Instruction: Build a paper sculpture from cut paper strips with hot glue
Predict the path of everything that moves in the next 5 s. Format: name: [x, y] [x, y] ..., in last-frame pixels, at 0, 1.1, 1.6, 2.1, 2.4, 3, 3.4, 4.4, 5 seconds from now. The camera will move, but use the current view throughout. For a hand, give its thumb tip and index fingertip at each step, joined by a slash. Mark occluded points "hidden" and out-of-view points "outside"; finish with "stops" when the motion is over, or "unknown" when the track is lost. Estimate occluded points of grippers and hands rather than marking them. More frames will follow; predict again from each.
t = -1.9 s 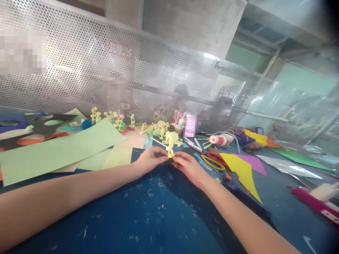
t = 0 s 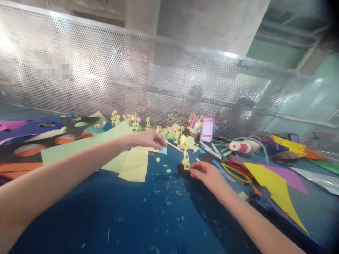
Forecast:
yellow paper sculpture on a black base: [185, 161] [195, 156] [192, 161] [191, 162] [190, 158] [196, 166] [195, 164] [187, 157] [188, 159]
dark blue hot glue gun: [268, 203] [268, 203] [268, 203] [268, 203] [268, 203] [268, 203] [268, 203] [268, 203] [252, 170]
small pale green paper cutout: hidden [182, 169] [203, 149] [204, 150] [202, 150] [200, 151] [200, 151] hidden hidden
left hand: [163, 150]/[167, 148] [182, 170]/[183, 163] [192, 151]/[189, 148] [196, 153]/[194, 152] [194, 153]/[193, 152] [200, 156]/[198, 155] [198, 155]/[197, 154] [189, 147]/[188, 148] [190, 150]/[189, 150]
right hand: [189, 169]/[191, 168] [185, 174]/[181, 166] [206, 154]/[204, 150] [208, 153]/[204, 149] [205, 154]/[202, 150] [203, 155]/[200, 151] [205, 153]/[202, 150] [266, 207]/[269, 211] [241, 178]/[241, 190]

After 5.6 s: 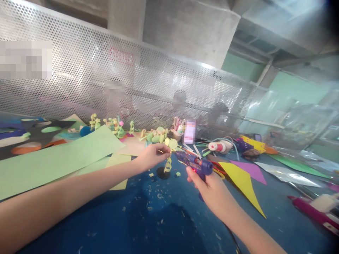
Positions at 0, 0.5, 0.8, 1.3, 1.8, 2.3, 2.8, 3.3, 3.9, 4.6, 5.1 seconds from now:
dark blue hot glue gun: [196, 164] [195, 164] [195, 164] [196, 164] [195, 163] [226, 167] [223, 184] [233, 195] stops
right hand: [188, 168]/[187, 176] [187, 169]/[186, 175] [188, 169]/[186, 173] [189, 170]/[187, 175] [188, 169]/[185, 170] [216, 169]/[217, 182] [233, 196]/[226, 188] [188, 171]/[182, 167] [177, 149]/[175, 148] [175, 151]/[173, 149] [173, 151]/[172, 150]

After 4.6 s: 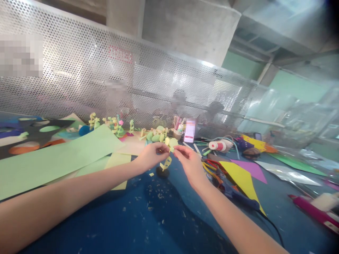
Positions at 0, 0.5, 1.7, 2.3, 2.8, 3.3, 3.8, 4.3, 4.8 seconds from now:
left hand: [169, 154]/[170, 154] [169, 154]/[169, 154] [167, 152]/[170, 148] [157, 156]/[162, 157] [157, 156]/[163, 156] [156, 157]/[163, 156] [164, 161]/[163, 159] [165, 164]/[165, 161] [165, 164]/[166, 160]
right hand: [175, 150]/[173, 148] [174, 151]/[173, 149] [173, 163]/[171, 161] [174, 168]/[170, 163] [175, 168]/[170, 164] [175, 167]/[172, 160] stops

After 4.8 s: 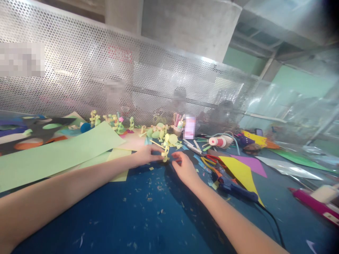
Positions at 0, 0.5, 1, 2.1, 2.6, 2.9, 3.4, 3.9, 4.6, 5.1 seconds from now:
yellow paper sculpture on a black base: [166, 150] [163, 147] [160, 145] [85, 104] [78, 109] [77, 114] [77, 123] stops
large light green paper sheet: [60, 155] [60, 155] [60, 155] [60, 155] [60, 155] [60, 155] [60, 155] [60, 155] [57, 155] [55, 149]
pale yellow paper offcut: [119, 162] [119, 162] [119, 162] [119, 162] [119, 162] [119, 162] [119, 162] [110, 160] [135, 141] [135, 141]
left hand: [164, 158]/[165, 154] [162, 151]/[161, 151] [160, 149]/[159, 149] [90, 110]/[92, 111] [81, 111]/[80, 109] [82, 117]/[79, 115] [78, 110]/[77, 107] [116, 124]/[118, 124] [112, 147]/[111, 139] [105, 139]/[103, 145]

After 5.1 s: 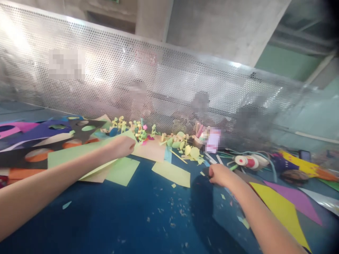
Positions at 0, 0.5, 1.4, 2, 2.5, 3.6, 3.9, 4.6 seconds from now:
large light green paper sheet: [93, 157] [131, 168] [134, 181] [147, 180] stops
thin yellow paper strip: [179, 157] [179, 157] [179, 157] [187, 160] [204, 169] stops
black paper disc: [208, 173] hidden hidden [198, 184] stops
left hand: [131, 147]/[129, 153] [157, 180]/[162, 182] [156, 212]/[158, 218] [179, 163]/[180, 151] [203, 176]/[205, 175] [200, 181]/[200, 180] [195, 178]/[200, 177] [197, 184]/[201, 179]

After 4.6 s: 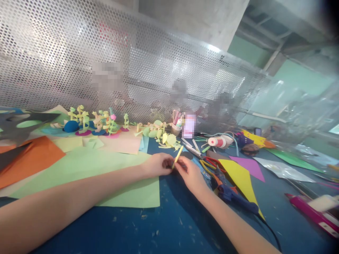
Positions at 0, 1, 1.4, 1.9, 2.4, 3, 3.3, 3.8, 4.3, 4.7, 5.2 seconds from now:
dark blue hot glue gun: [232, 195] [232, 195] [232, 195] [232, 195] [233, 196] [235, 166] [207, 161] [194, 160] [192, 160] [196, 159] [226, 165]
thin yellow paper strip: [177, 157] [178, 158] [178, 158] [176, 157] [177, 157] [174, 153] [174, 152] [173, 151] [173, 151] [173, 152] [175, 154]
left hand: [171, 171]/[175, 165] [168, 166]/[176, 162] [176, 163]/[178, 159] [175, 163]/[174, 163] [175, 165]/[176, 165] [173, 161]/[173, 161] [172, 161]/[172, 161] [171, 160]/[172, 161] [171, 160]/[171, 161] [171, 160]/[171, 161] [174, 162]/[174, 163]
right hand: [177, 163]/[173, 162] [178, 164]/[171, 161] [178, 165]/[173, 163] [227, 165]/[227, 169] [239, 202]/[228, 186] [226, 171]/[223, 167] [204, 163]/[203, 178] [192, 164]/[196, 178] [189, 164]/[198, 178] [192, 162]/[199, 178] [222, 167]/[223, 186]

